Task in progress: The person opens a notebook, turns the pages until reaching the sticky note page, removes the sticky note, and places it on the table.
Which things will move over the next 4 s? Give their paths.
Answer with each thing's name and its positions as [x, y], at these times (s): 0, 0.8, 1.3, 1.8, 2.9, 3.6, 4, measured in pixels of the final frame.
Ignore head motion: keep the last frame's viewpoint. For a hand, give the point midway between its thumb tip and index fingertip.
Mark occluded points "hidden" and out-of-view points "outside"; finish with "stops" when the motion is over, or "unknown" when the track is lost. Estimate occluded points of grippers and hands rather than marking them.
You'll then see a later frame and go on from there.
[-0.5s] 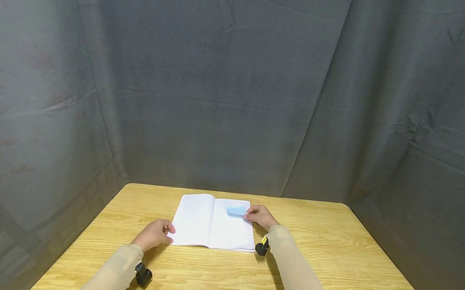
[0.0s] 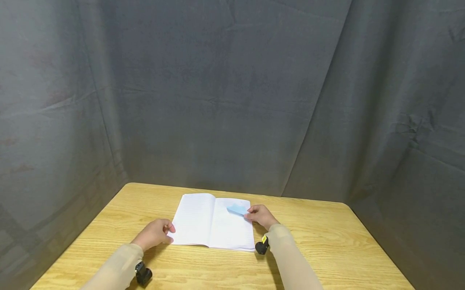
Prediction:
light blue sticky note: [237, 209] [238, 210] [238, 210] [238, 211] [268, 210] [267, 217] [266, 218]
right hand: [249, 219] [249, 219] [250, 219] [250, 218] [281, 220] [279, 227] [279, 228]

